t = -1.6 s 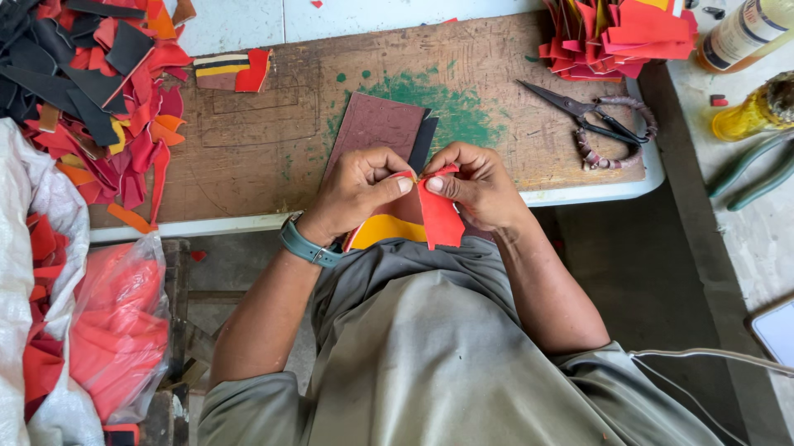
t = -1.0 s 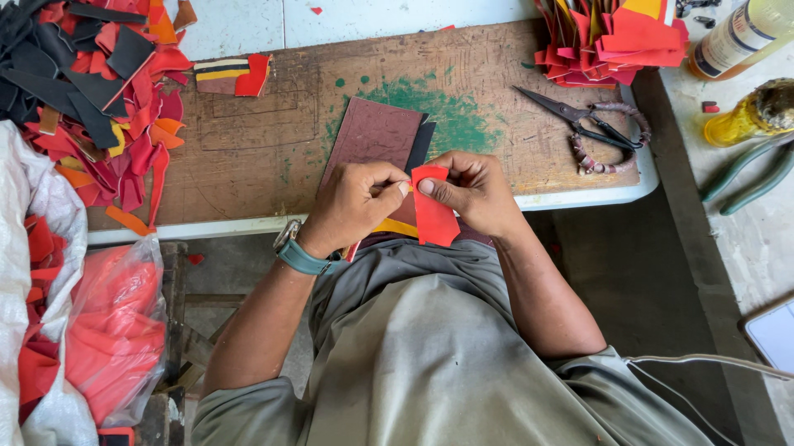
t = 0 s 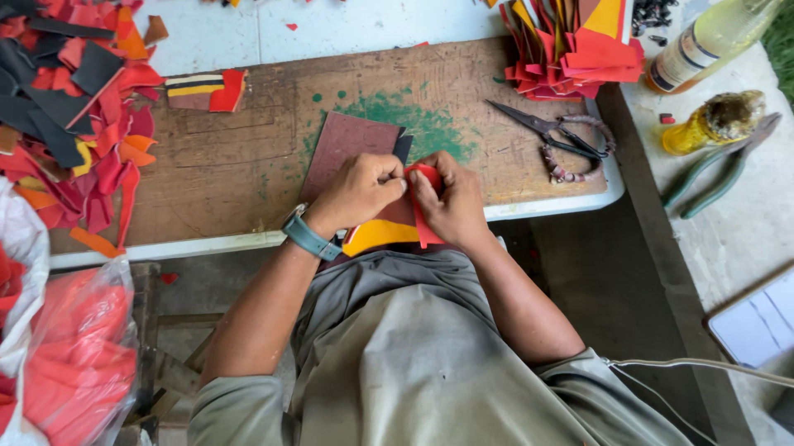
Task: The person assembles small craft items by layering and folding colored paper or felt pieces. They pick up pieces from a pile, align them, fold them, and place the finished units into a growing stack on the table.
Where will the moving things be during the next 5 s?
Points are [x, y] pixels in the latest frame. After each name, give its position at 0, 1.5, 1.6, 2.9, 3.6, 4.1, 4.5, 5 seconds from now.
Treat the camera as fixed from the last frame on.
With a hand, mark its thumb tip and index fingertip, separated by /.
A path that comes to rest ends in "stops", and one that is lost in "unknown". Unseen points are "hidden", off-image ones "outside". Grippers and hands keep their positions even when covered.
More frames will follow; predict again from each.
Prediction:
yellow and brown panel with red end: [392, 219] [430, 178] [432, 178] [429, 174] [391, 152] [354, 142] [353, 133] [332, 122]
maroon pad with black backing: [351, 159] [351, 159] [351, 159] [351, 159] [351, 159] [344, 144] [345, 126] [329, 114]
left hand: [402, 183]/[394, 183] [434, 197]/[435, 162] [435, 197]/[434, 160] [436, 195]/[426, 150] [291, 119]/[292, 138] [309, 132]/[301, 111] [300, 85]/[302, 83] [289, 81]/[282, 69]
right hand: [418, 180]/[421, 178] [450, 180]/[449, 179] [450, 175]/[449, 166] [441, 204]/[448, 171] [422, 173]/[423, 160] [401, 167]/[410, 147] [395, 163]/[411, 158] [395, 163]/[399, 159]

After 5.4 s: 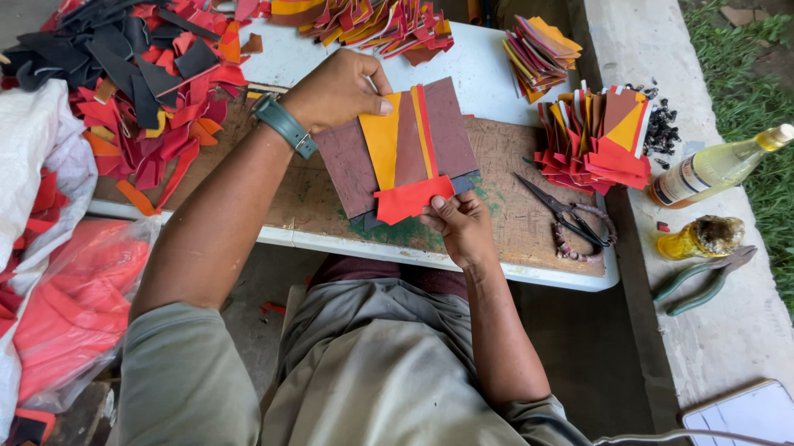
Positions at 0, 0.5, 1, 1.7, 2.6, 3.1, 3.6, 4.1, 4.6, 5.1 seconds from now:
yellow and brown panel with red end: [404, 152] [406, 150] [405, 157] [411, 154] [422, 183] [648, 128] [576, 126] stops
brown panel with yellow, black and cream stripes: [257, 95] [257, 95] [257, 95] [257, 95] [257, 95] [257, 95] [257, 95] [261, 80] [330, 232] [340, 197]
small red piece: [303, 105] [303, 105] [303, 105] [303, 105] [303, 105] [303, 105] [303, 105] [300, 99] [316, 245] [309, 247]
maroon pad with black backing: [397, 150] [392, 147] [393, 154] [404, 151] [381, 195] [380, 184] stops
left hand: [387, 109]/[385, 98] [388, 103]/[385, 92] [388, 114]/[386, 102] [392, 112]/[399, 99] [375, 156]/[372, 148] [415, 193]/[414, 179] [352, 181]/[349, 179] [294, 117]/[289, 103] [362, 193]/[364, 169] [291, 213]/[290, 208]
right hand: [441, 199]/[444, 200] [484, 188]/[444, 190] [429, 197]/[423, 197] [470, 185]/[438, 179] [440, 224]/[467, 179] [619, 158]/[647, 147] [597, 171]/[629, 157] [445, 211]/[452, 196] [363, 212]/[358, 189] [326, 262]/[311, 227]

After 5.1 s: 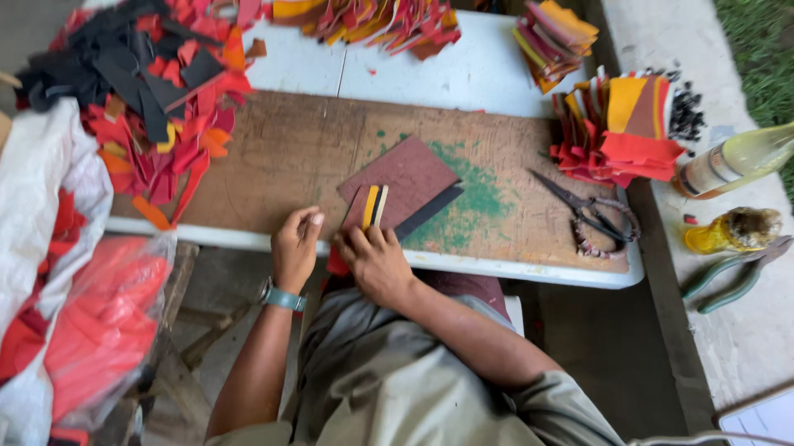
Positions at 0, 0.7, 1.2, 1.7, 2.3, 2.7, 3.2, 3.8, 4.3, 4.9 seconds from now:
brown panel with yellow, black and cream stripes: [367, 208] [290, 147] [365, 139] [370, 151] stops
small red piece: [339, 260] [424, 239] [404, 208] [395, 210] [391, 210] stops
left hand: [315, 220]/[313, 215] [320, 135]/[327, 132] [387, 164]/[383, 157] [378, 169]/[394, 150] [377, 175]/[394, 156] [378, 177]/[395, 154] [378, 177]/[393, 160] [379, 178]/[394, 164] [374, 167]/[385, 152] [377, 175]/[388, 162]
right hand: [354, 268]/[337, 234] [409, 250]/[411, 244] [414, 208]/[411, 205] [413, 208]/[412, 205] [415, 207]/[410, 211] [414, 208]/[410, 212] [430, 202]/[403, 199] [414, 210]/[404, 206] stops

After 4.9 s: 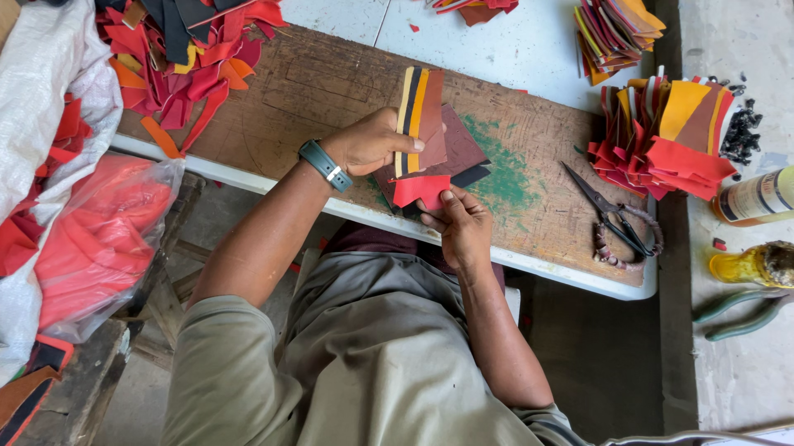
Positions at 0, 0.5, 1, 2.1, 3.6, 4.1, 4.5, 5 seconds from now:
brown panel with yellow, black and cream stripes: [421, 120] [421, 125] [417, 130] [398, 156] [392, 178] [397, 172] [396, 178] [393, 185]
small red piece: [422, 191] [420, 192] [421, 194] [455, 192] [453, 207] stops
left hand: [419, 146]/[433, 134] [420, 150]/[433, 139] [420, 162]/[434, 143] [422, 198]/[424, 177] [427, 207]/[428, 186] [425, 202]/[423, 179] [430, 208]/[428, 183] [434, 212]/[434, 196]
right hand: [449, 193]/[439, 188] [448, 192]/[438, 188] [448, 193]/[438, 188] [438, 208]/[448, 189] [444, 212]/[449, 194] [445, 211]/[452, 201] stops

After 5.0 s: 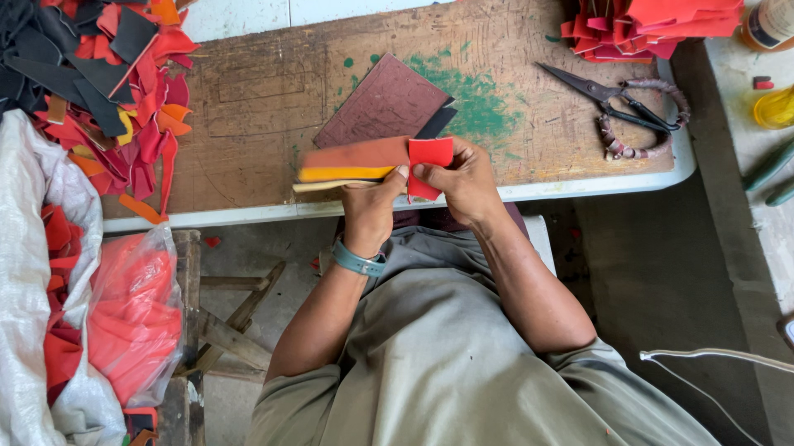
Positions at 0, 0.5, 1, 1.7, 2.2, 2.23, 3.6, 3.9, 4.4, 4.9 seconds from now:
brown panel with yellow, black and cream stripes: [354, 164] [371, 213] [361, 210] [371, 208] [385, 208] [386, 208] [386, 212] [390, 215] [405, 209] [405, 86]
small red piece: [429, 165] [428, 186] [430, 195] [430, 190] [427, 191] [427, 191] [429, 194] [430, 199] [445, 172] [463, 141]
left hand: [408, 174]/[403, 156] [398, 190]/[417, 166] [384, 204]/[408, 163] [398, 183]/[398, 153] [400, 189]/[397, 148] [400, 188]/[397, 148] [400, 186]/[396, 147] [400, 185]/[398, 148] [404, 169]/[409, 148] [423, 138]/[434, 119]
right hand: [419, 171]/[420, 154] [417, 194]/[423, 169] [417, 191]/[419, 172] [422, 182]/[426, 167] [415, 189]/[419, 164] [415, 189]/[419, 163] [414, 193]/[417, 173] [414, 183]/[414, 177] [418, 175]/[424, 174] [480, 119]/[477, 114]

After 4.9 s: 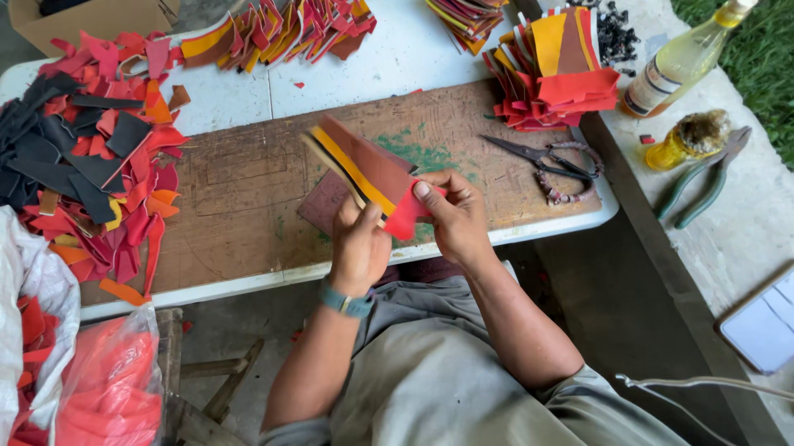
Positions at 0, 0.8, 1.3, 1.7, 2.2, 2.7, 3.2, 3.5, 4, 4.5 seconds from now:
brown panel with yellow, black and cream stripes: [357, 167] [358, 187] [349, 199] [352, 202] [356, 201] [356, 201] [357, 202] [364, 205] [371, 195] [423, 212]
small red piece: [412, 208] [428, 213] [423, 200] [424, 210] [430, 204] [427, 195] [430, 203] [434, 206] [436, 202] [459, 199]
left hand: [377, 209]/[385, 192] [402, 199]/[395, 194] [394, 199]/[385, 187] [399, 213]/[387, 189] [404, 211]/[394, 193] [397, 211]/[389, 192] [405, 223]/[401, 202] [406, 219]/[403, 203] [408, 207]/[404, 195] [440, 218]/[441, 200]
right hand: [424, 189]/[421, 185] [422, 202]/[431, 175] [417, 204]/[431, 166] [419, 212]/[422, 176] [422, 211]/[431, 175] [420, 217]/[432, 169] [412, 221]/[424, 182] [421, 224]/[421, 200] [422, 204]/[424, 202] [461, 200]/[462, 198]

